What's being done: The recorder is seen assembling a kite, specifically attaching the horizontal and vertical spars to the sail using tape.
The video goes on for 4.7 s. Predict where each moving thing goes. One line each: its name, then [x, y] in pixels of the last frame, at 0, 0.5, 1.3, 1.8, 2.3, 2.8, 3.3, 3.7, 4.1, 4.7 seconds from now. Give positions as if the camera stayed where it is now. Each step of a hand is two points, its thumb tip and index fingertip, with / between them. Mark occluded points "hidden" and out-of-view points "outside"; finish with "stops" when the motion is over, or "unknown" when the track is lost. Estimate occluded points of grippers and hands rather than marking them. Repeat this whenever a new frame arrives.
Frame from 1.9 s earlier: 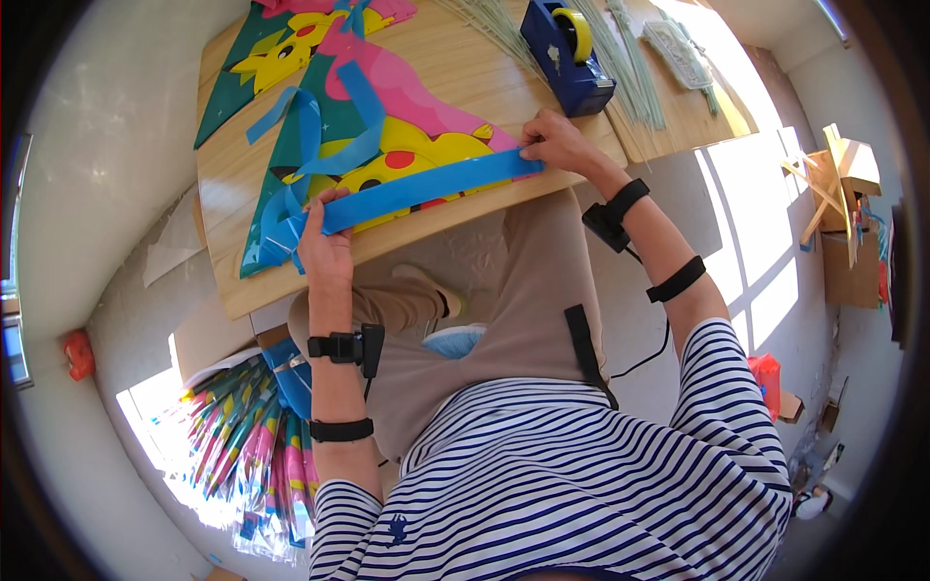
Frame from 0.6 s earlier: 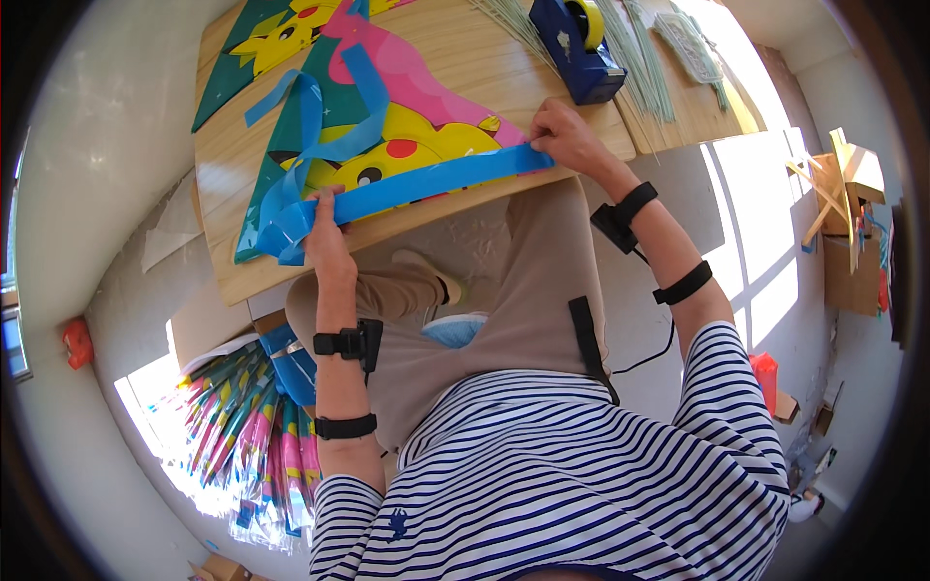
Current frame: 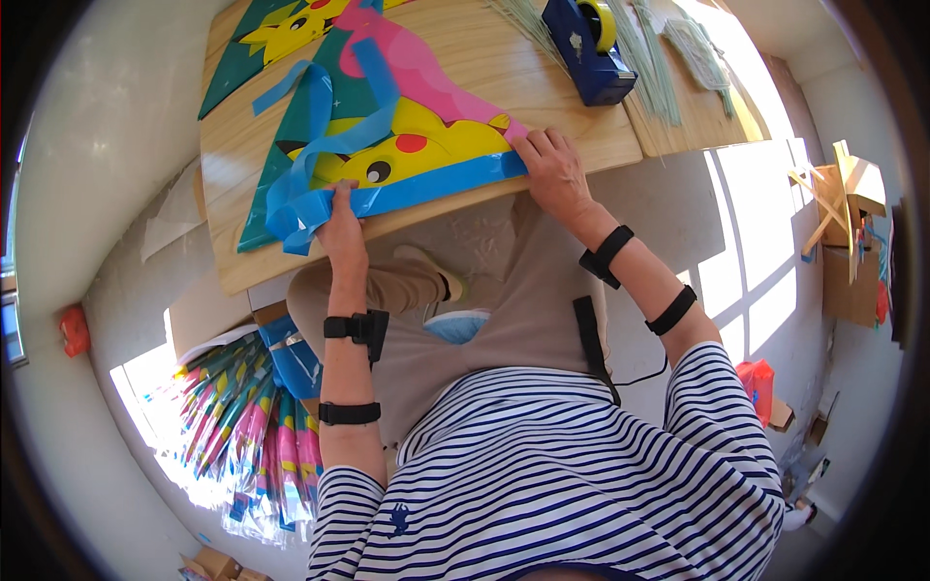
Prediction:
blue plastic ribbon tail: [414, 189] [416, 185] [378, 191] [307, 204] [335, 216] [331, 218] [336, 222] [347, 216] [354, 206] [361, 203]
left hand: [341, 180]/[347, 183] [340, 181]/[347, 186] [304, 179]/[313, 178] [138, 223]/[145, 213] [190, 289]/[191, 301] [251, 250]/[240, 246] [245, 263]/[238, 252] [232, 252]/[225, 249] [232, 240]/[224, 241] [339, 246]/[334, 220]
right hand: [531, 161]/[515, 141] [531, 157]/[516, 134] [445, 231]/[448, 163] [458, 230]/[456, 161] [469, 229]/[457, 162] stops

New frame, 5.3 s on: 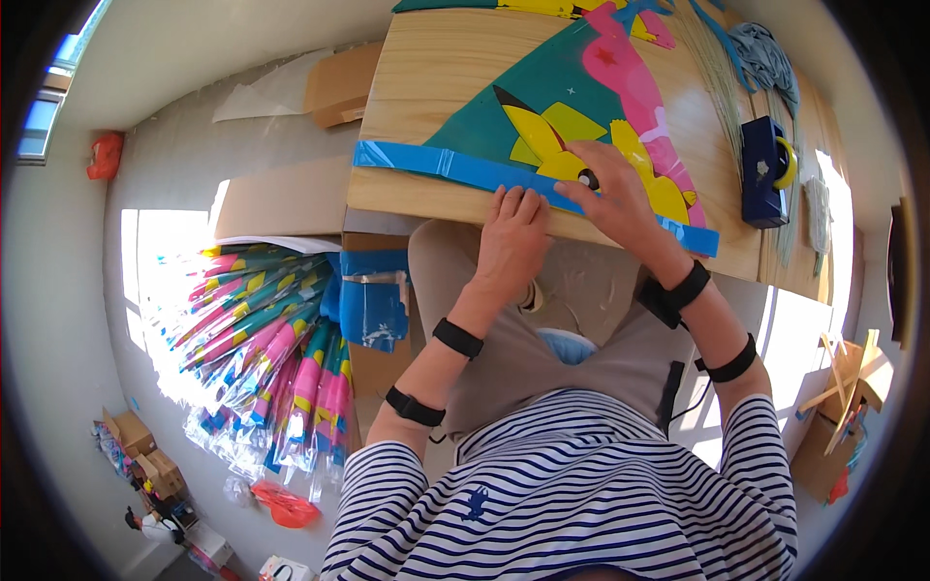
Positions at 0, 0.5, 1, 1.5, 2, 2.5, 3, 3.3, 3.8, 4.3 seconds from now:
blue plastic ribbon tail: [516, 179] [446, 158] [507, 147] [580, 152] [632, 200] [605, 197] [594, 198] [593, 198] [599, 204] [639, 197]
left hand: [545, 240]/[545, 201] [542, 231]/[551, 200] [541, 232]/[543, 199] [534, 229]/[539, 198] [533, 231]/[536, 198] [530, 226]/[535, 195] [538, 228]/[539, 198] stops
right hand: [561, 193]/[570, 148] [460, 176]/[453, 143] [502, 142]/[483, 125] [657, 126]/[628, 91] [748, 205]/[739, 188] [598, 149]/[603, 118] [539, 170]/[550, 157] [542, 169]/[560, 168] [556, 183]/[569, 178] [553, 188]/[562, 183]

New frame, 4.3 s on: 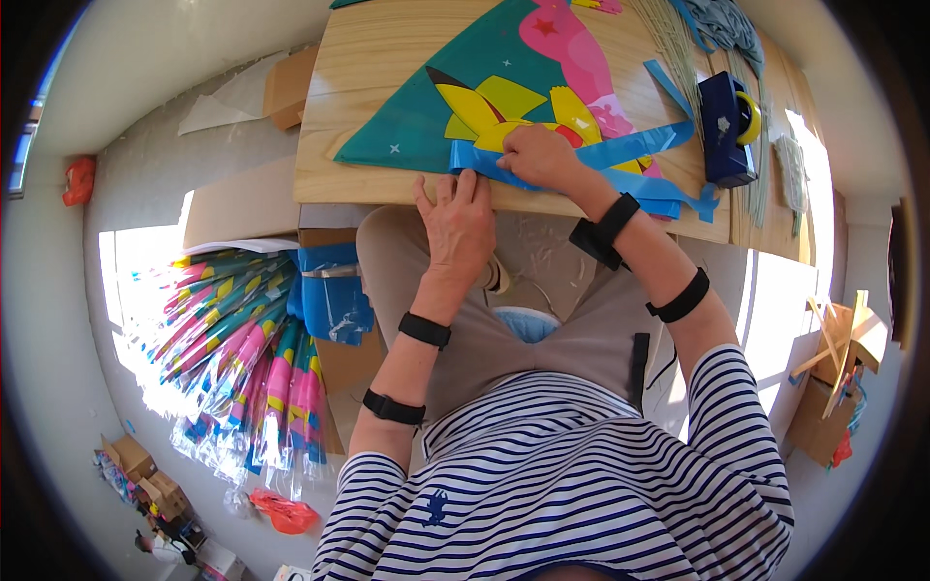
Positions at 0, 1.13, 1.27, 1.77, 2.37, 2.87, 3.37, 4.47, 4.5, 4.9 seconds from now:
blue plastic ribbon tail: [589, 163] [594, 167] [592, 166] [547, 174] [621, 192] [633, 191] [623, 193] [542, 179] stops
left hand: [483, 205]/[482, 181] [485, 184]/[493, 165] [480, 185]/[484, 172] [483, 188]/[484, 170] [470, 187]/[470, 169] [462, 186]/[464, 166] [469, 185]/[472, 168] [489, 188]/[486, 178] stops
right hand: [499, 164]/[509, 157] [500, 160]/[498, 159] [501, 161]/[500, 159] [560, 194]/[561, 175] [711, 241]/[710, 233] [735, 228]/[735, 223] [746, 222]/[751, 212] [523, 163]/[511, 162] [527, 168]/[510, 163] [549, 177]/[511, 154]

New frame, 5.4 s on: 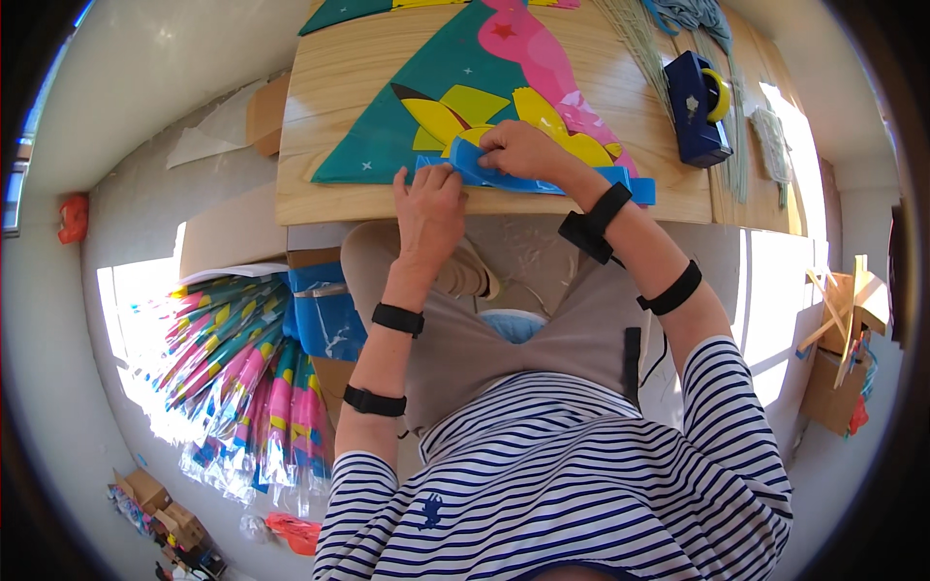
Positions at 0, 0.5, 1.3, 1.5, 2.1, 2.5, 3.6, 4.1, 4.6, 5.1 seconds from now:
blue plastic ribbon tail: [523, 182] [560, 166] [560, 175] [564, 173] [542, 179] stops
left hand: [460, 193]/[458, 184] [461, 196]/[459, 187] [442, 186]/[449, 177] [453, 169]/[460, 160] [451, 173]/[453, 160] stops
right hand: [483, 164]/[484, 160] [468, 169]/[477, 161] [460, 173]/[476, 163] [459, 171]/[474, 163] [599, 159]/[610, 142] [609, 193]/[604, 163] [618, 164]/[619, 161] [614, 177]/[615, 169] [618, 173]/[617, 163] [619, 179]/[619, 173]

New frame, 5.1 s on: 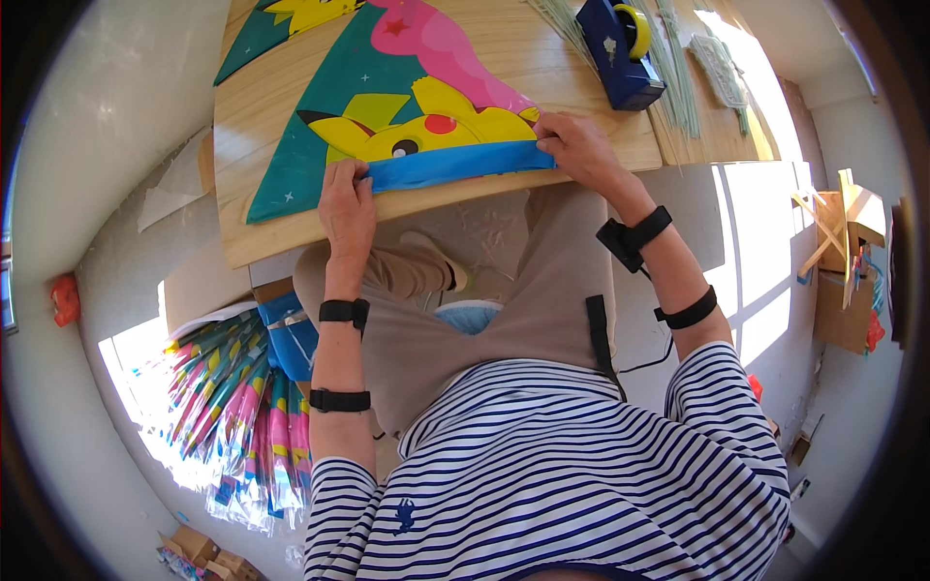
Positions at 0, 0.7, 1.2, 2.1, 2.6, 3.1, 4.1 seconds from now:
left hand: [367, 181]/[364, 171] [367, 181]/[364, 171] [370, 179]/[366, 168] [364, 185]/[347, 165] [361, 176]/[345, 174] [362, 170]/[353, 162] [361, 180]/[352, 173]
right hand: [544, 144]/[543, 138] [542, 142]/[535, 143] [533, 172]/[525, 151] [512, 215]/[515, 158] stops

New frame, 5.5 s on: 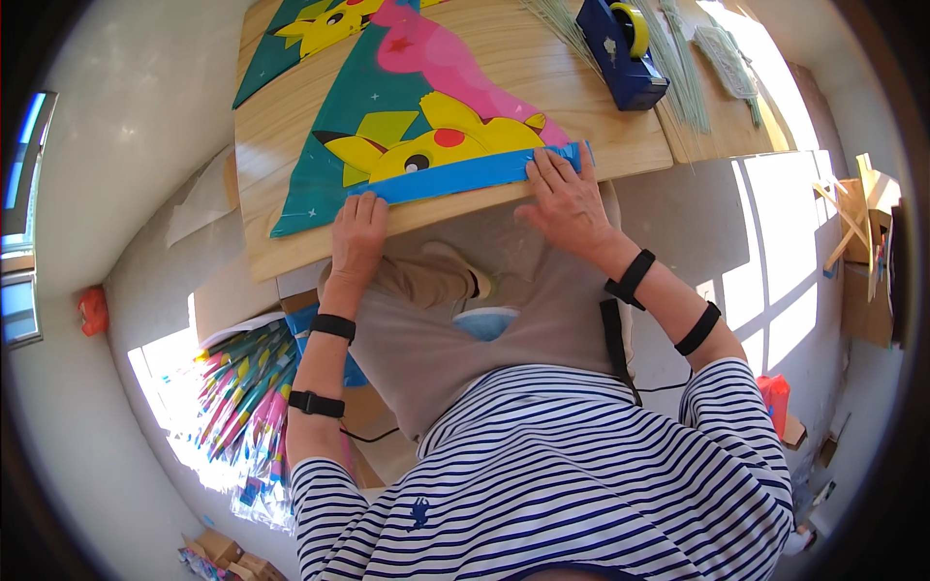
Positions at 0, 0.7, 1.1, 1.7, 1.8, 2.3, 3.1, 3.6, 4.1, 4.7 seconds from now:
blue plastic ribbon tail: [468, 174] [461, 170] hidden hidden hidden hidden [572, 129] stops
left hand: [379, 217]/[380, 204] [377, 207]/[378, 194] [362, 179]/[362, 175] [360, 177]/[365, 165] [359, 176]/[364, 163] [420, 203]/[408, 165] [425, 208]/[411, 168] [391, 218]/[362, 172] [369, 212]/[343, 169] [432, 205]/[424, 167]
right hand: [526, 210]/[532, 165] [539, 160]/[536, 161] [536, 137]/[534, 131] [533, 138]/[524, 123] [531, 137]/[523, 123] [529, 139]/[520, 124] [486, 175]/[483, 132] [453, 212]/[449, 153] [456, 210]/[451, 152] [446, 213]/[447, 154]

